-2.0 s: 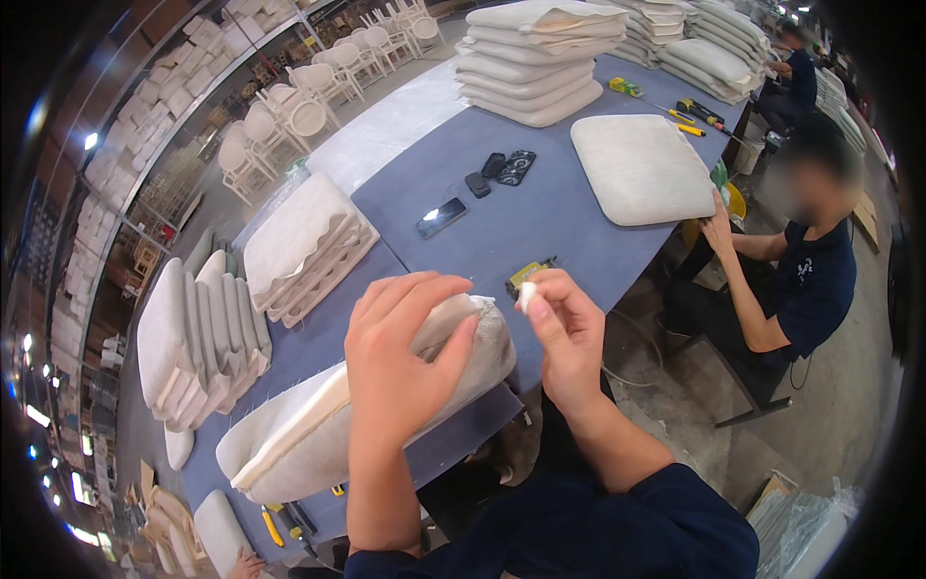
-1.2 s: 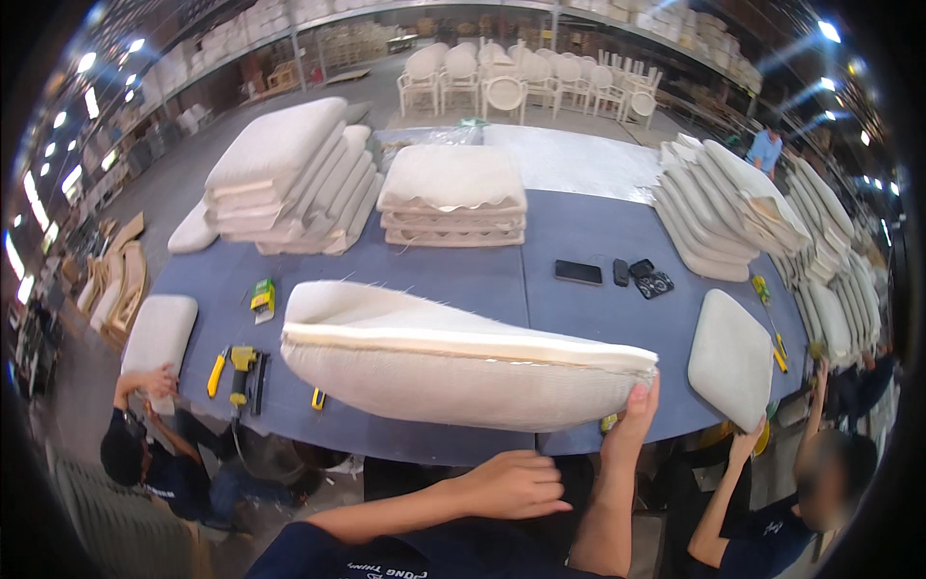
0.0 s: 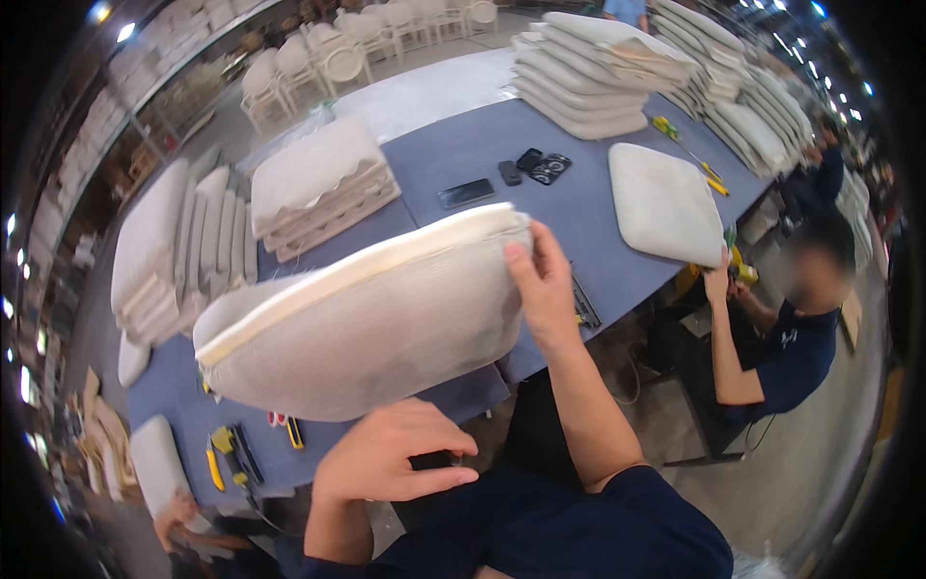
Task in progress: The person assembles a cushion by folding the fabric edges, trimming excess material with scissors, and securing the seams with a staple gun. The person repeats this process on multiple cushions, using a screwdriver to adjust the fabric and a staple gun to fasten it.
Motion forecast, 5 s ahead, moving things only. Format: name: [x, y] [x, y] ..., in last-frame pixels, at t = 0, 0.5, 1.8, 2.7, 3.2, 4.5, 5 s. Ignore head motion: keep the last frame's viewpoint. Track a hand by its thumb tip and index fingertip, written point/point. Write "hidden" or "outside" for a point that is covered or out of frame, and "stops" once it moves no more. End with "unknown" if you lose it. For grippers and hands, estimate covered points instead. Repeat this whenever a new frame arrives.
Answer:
beige fabric-covered seat cushion: [376, 321] [429, 323] [434, 333] [394, 342] [459, 346] [477, 321] [473, 310]
left hand: [472, 470]/[469, 452] [547, 203]/[509, 220] [523, 247]/[525, 237] [513, 353]/[526, 332] [498, 388]/[508, 368] [522, 312]/[528, 298] [514, 331]/[519, 324]
right hand: [506, 247]/[510, 222] [521, 267]/[536, 225] [547, 264]/[543, 255] [510, 297]/[493, 287] [497, 366]/[487, 319] [548, 314]/[553, 294] [543, 317]/[547, 291]

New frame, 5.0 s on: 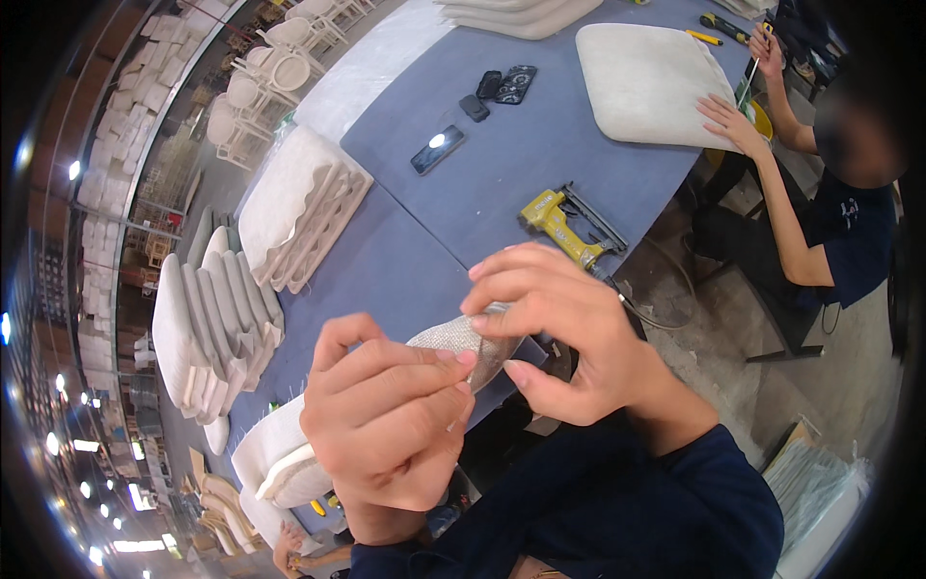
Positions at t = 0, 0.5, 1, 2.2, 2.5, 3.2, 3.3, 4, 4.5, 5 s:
beige fabric-covered seat cushion: [398, 398] [363, 395] [361, 357] [349, 351] [344, 327] [332, 342] [347, 331] [389, 311] [356, 347] [369, 350]
yellow and black screwdriver: [362, 452] [362, 452] [362, 452] [362, 452] [362, 452] [362, 452] [362, 452] [360, 452] [530, 407] [630, 254]
left hand: [463, 398]/[459, 397] [417, 353]/[413, 367] [379, 196]/[395, 201] [392, 203]/[416, 223] [389, 211]/[389, 238] [459, 210]/[449, 184] [468, 203]/[452, 174] [503, 194]/[502, 164] [430, 213]/[408, 199] [442, 241]/[415, 238]
right hand: [505, 356]/[495, 327] [415, 276]/[411, 251] [379, 267]/[405, 180] [372, 245]/[392, 291] [368, 242]/[393, 276] [423, 359]/[431, 362] [402, 449]/[387, 423] [360, 466]/[366, 447] [563, 430]/[545, 408] [578, 310]/[581, 245]

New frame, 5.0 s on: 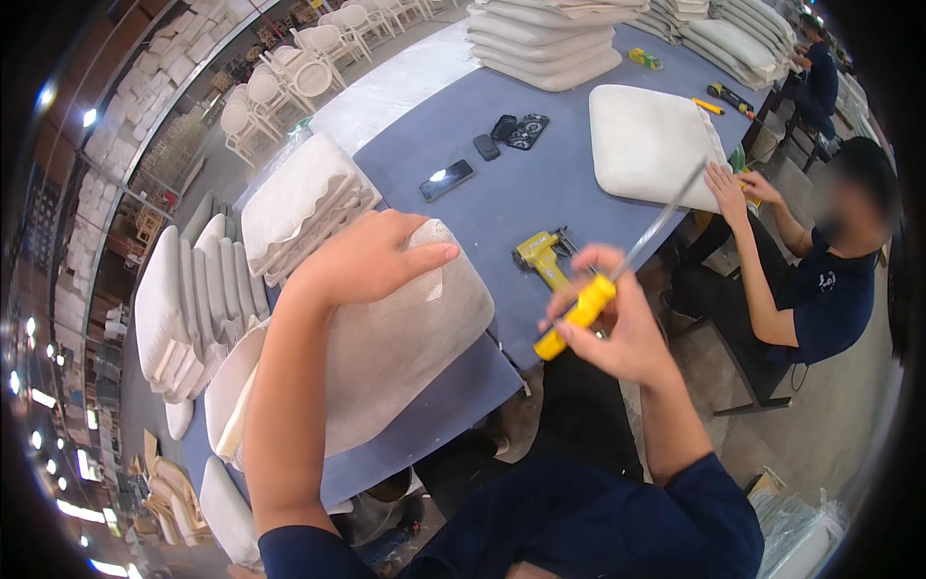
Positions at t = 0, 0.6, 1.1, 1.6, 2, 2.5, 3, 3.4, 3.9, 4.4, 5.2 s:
beige fabric-covered seat cushion: [369, 340] [376, 348] [368, 348] [367, 366] [342, 366] [350, 338] [358, 351] [365, 356] [373, 367] [369, 369] [378, 376]
yellow and black screwdriver: [611, 282] [506, 132] [497, 151] [471, 98] [502, 227] [505, 291] stops
yellow pneumatic staple gun: [550, 261] [550, 261] [550, 261] [550, 261] [551, 261] [552, 261] [537, 247] [494, 297] [502, 310] [503, 311] [517, 301]
left hand: [454, 252]/[426, 248] [467, 260]/[428, 255] [469, 263]/[423, 262] [473, 263]/[434, 257] [418, 266]/[384, 263] [431, 221]/[399, 217] [446, 240]/[403, 222] [423, 244]/[412, 230] [431, 255]/[410, 237] [433, 255]/[411, 239] [437, 259]/[418, 249]
right hand: [562, 326]/[570, 271] [458, 171]/[477, 141] [443, 190]/[465, 138] [404, 172]/[435, 88] [501, 252]/[510, 227] [549, 286]/[543, 258] [530, 244]/[541, 240] [478, 324]/[479, 313] [481, 333]/[483, 305] [482, 336]/[483, 310] [489, 316]/[489, 292]

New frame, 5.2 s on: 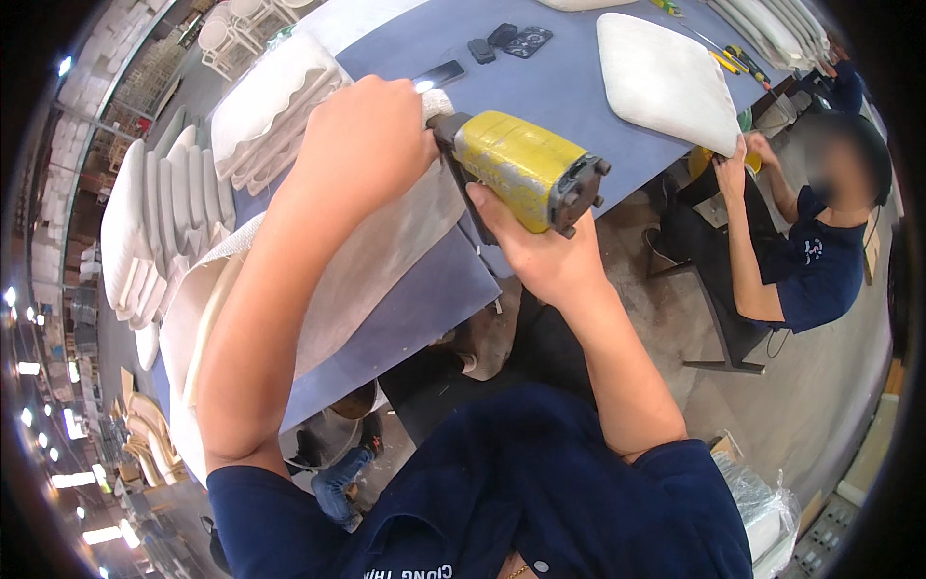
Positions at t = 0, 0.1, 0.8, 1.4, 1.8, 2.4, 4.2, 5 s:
beige fabric-covered seat cushion: [340, 268] [333, 263] [309, 244] [274, 312] [365, 302] [358, 198] [296, 194] [278, 201]
yellow pneumatic staple gun: [514, 174] [509, 161] [561, 158] [550, 174] stops
left hand: [418, 135]/[397, 125] [418, 132]/[388, 120] [445, 124]/[384, 128] [454, 175]/[417, 158] [246, 422]/[246, 396] [324, 325]/[289, 290] [231, 323]/[230, 309] [222, 323]/[217, 321]
right hand: [476, 196]/[478, 170] [473, 191]/[476, 164] [532, 183]/[533, 150] [502, 174]/[497, 154] [482, 178]/[494, 149] [467, 112]/[494, 72] [226, 285]/[210, 304] [222, 320]/[208, 301]

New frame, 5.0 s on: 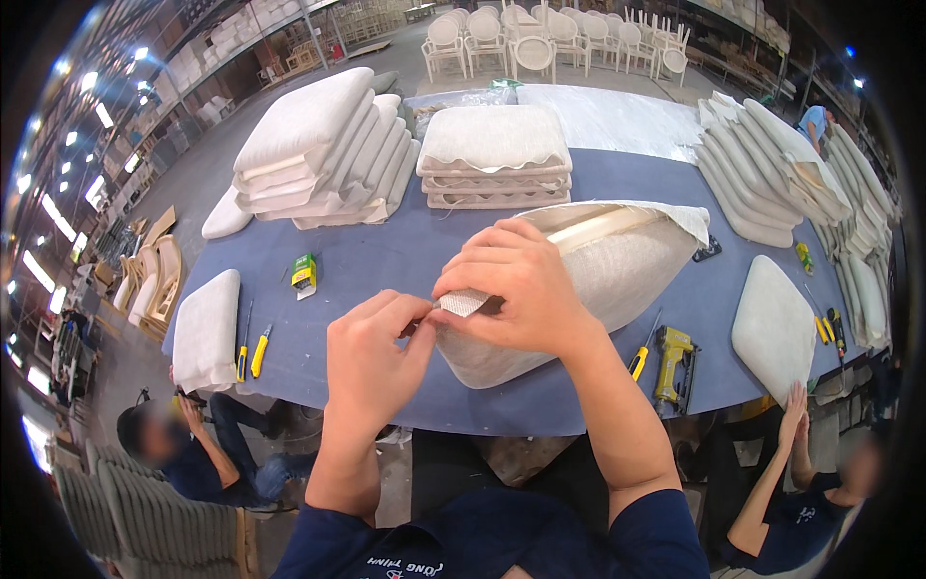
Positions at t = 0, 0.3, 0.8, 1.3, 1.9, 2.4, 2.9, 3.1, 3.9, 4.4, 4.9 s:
beige fabric-covered seat cushion: [579, 282] [579, 281] [577, 280] [565, 297] [568, 312] [572, 315] [577, 309] [578, 307] [573, 296] [565, 299] [580, 342]
left hand: [431, 316]/[428, 310] [432, 316]/[431, 307] [425, 326]/[427, 317] [440, 349]/[471, 330] [454, 364]/[472, 341] [447, 377]/[446, 363] [448, 373]/[445, 360] [450, 372]/[448, 362] [479, 349]/[486, 314] [481, 355]/[482, 316] [500, 402]/[496, 353]
right hand: [446, 317]/[447, 292] [483, 303]/[450, 299] [499, 315]/[462, 313] [508, 347]/[469, 338] [504, 358]/[475, 347] [490, 362]/[479, 349] [494, 360]/[476, 351] [520, 362]/[479, 352] [523, 368]/[494, 360] [514, 432]/[513, 427] [505, 402]/[489, 418]

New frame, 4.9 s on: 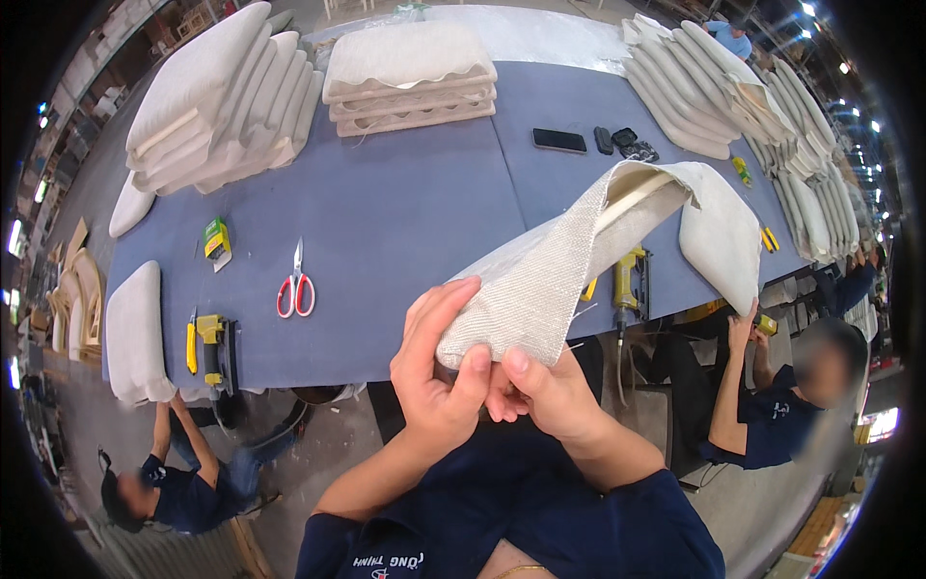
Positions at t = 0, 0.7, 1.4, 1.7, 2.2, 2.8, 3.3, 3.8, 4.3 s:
beige fabric-covered seat cushion: [572, 261] [547, 212] [548, 193] [550, 219] [544, 226] [531, 223] [558, 251] [560, 236] [586, 222]
left hand: [485, 346]/[465, 286] [458, 299]/[455, 233] [511, 249]/[501, 153] [602, 161]/[564, 96] [387, 258]/[422, 219] [444, 295]/[441, 240] [468, 327]/[462, 267] [450, 336]/[458, 303] [460, 338]/[480, 306]
right hand: [498, 348]/[478, 369] [465, 328]/[448, 313] [445, 327]/[430, 297] [450, 337]/[434, 307] [457, 345]/[441, 308] [456, 344]/[449, 346] [482, 343]/[470, 368] [490, 327]/[473, 343] [491, 330]/[493, 367]

